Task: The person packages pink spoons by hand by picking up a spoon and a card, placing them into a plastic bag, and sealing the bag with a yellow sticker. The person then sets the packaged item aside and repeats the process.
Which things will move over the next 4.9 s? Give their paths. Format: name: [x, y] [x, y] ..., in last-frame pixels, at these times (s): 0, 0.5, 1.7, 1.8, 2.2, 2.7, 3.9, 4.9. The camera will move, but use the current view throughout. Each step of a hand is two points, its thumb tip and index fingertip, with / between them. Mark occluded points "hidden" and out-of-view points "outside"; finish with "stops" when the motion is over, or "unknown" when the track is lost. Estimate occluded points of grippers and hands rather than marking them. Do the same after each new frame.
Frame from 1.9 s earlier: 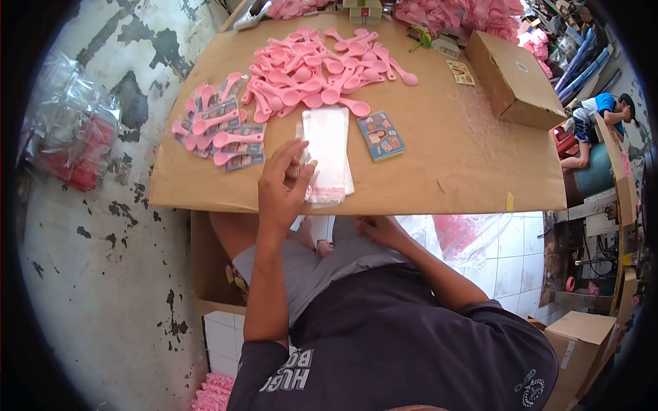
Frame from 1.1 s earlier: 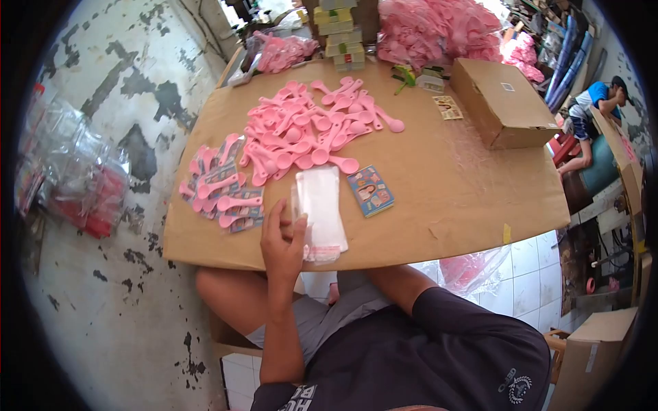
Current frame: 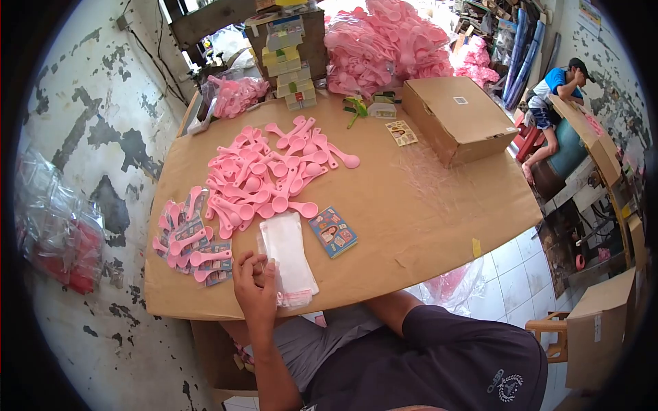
clear plastic bag: [286, 259] [286, 259] [286, 259] [286, 259] [286, 259] [277, 261] [225, 271] [256, 264]
blue illustrated card: [332, 231] [332, 231] [332, 231] [332, 231] [332, 231] [345, 214] [290, 258] [280, 264]
left hand: [271, 263]/[264, 257] [269, 267]/[261, 254] [260, 261]/[247, 250] [267, 258]/[253, 256] [272, 265]/[260, 269] [257, 261]/[255, 268] [223, 267]/[220, 256] [244, 255]/[243, 243]
right hand: [284, 249]/[287, 238] [292, 255]/[293, 243] [312, 354]/[301, 343] [307, 368]/[295, 358] [325, 232]/[346, 217] [336, 217]/[349, 219] [290, 266]/[296, 257] [285, 267]/[286, 261]

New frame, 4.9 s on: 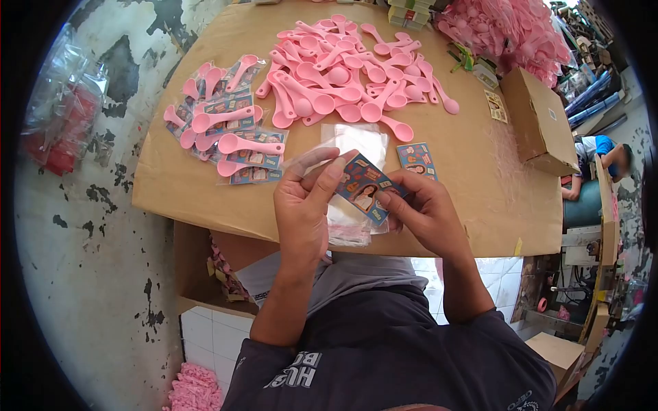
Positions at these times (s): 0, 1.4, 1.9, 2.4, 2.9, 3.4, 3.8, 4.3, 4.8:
clear plastic bag: [334, 177] [375, 171] [362, 192] [335, 187] [310, 205] [271, 193] [269, 185] [331, 198] [329, 196]
blue illustrated card: [367, 187] [359, 166] [345, 187] [322, 183] [293, 196] [264, 189] [264, 183] [325, 192] [317, 187]
pink plastic spoon: [445, 96] [445, 96] [445, 96] [445, 96] [445, 91] [462, 109] [382, 185] [321, 180] [312, 174]
left hand: [334, 162]/[331, 144] [373, 176]/[368, 156] [338, 161]/[313, 110] [316, 158]/[316, 127] [266, 162]/[279, 139] [237, 167]/[245, 144] [223, 167]/[235, 139] [287, 157]/[313, 134] [289, 143]/[316, 127]
right hand: [380, 196]/[375, 186] [390, 176]/[387, 168] [373, 193]/[378, 190] [370, 209]/[384, 185] [445, 80]/[444, 66] [472, 88]/[470, 75] [421, 179]/[422, 171] [365, 206]/[374, 181] [403, 194]/[398, 176]

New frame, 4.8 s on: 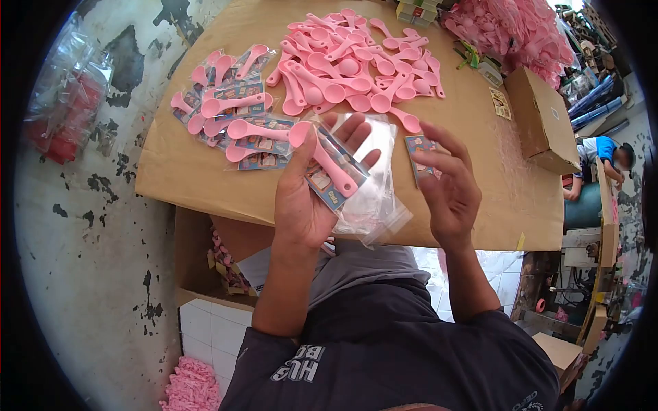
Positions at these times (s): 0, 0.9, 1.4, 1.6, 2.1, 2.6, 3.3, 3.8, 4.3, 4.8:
clear plastic bag: [342, 179] [371, 178] [389, 193] [395, 196] [388, 198] [395, 204] [376, 191] [398, 196] [393, 192] [241, 136]
blue illustrated card: [331, 170] [370, 190] [386, 206] [393, 210] [386, 210] [394, 216] [376, 192] [398, 196] [393, 191] [245, 137]
pink plastic spoon: [324, 159] [366, 218] hidden hidden hidden hidden hidden [399, 222] [311, 170] [241, 130]
left hand: [304, 126]/[330, 113] [380, 160]/[377, 134] [398, 191]/[391, 141] [403, 199]/[399, 146] [399, 188]/[387, 143] [404, 203]/[401, 152] [377, 172]/[376, 156] [366, 175]/[374, 163] [382, 186]/[370, 150] [251, 148]/[251, 109]
right hand: [415, 179]/[412, 160] [409, 160]/[428, 120] [415, 148]/[420, 130] [423, 151]/[428, 137] [443, 155]/[451, 135] [442, 150]/[447, 137] [409, 172]/[403, 160] [429, 170]/[423, 173] [413, 177]/[429, 154] [423, 155]/[428, 148]

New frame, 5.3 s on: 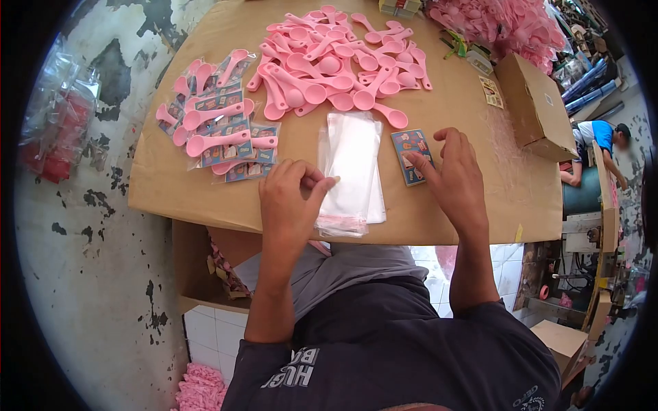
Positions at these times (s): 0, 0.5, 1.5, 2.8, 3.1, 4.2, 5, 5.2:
clear plastic bag: [347, 175] [292, 131] [250, 171] [327, 156] [261, 164] [338, 168] [362, 211] [361, 217]
blue illustrated card: [412, 156] [434, 146] [365, 182] [384, 163] [381, 167] [367, 182] [352, 199] [347, 211]
left hand: [330, 178]/[316, 174] [286, 160]/[287, 157] [246, 158]/[237, 141] [333, 177]/[334, 170] [281, 161]/[288, 153] [331, 165]/[332, 146] [329, 161]/[297, 103] [314, 163]/[285, 105]
right hand: [416, 151]/[439, 141] [436, 142]/[443, 146] [369, 185]/[372, 180] [384, 167]/[372, 158] [380, 169]/[371, 161] [387, 176]/[383, 169] [367, 189]/[364, 182] [370, 199]/[366, 193]

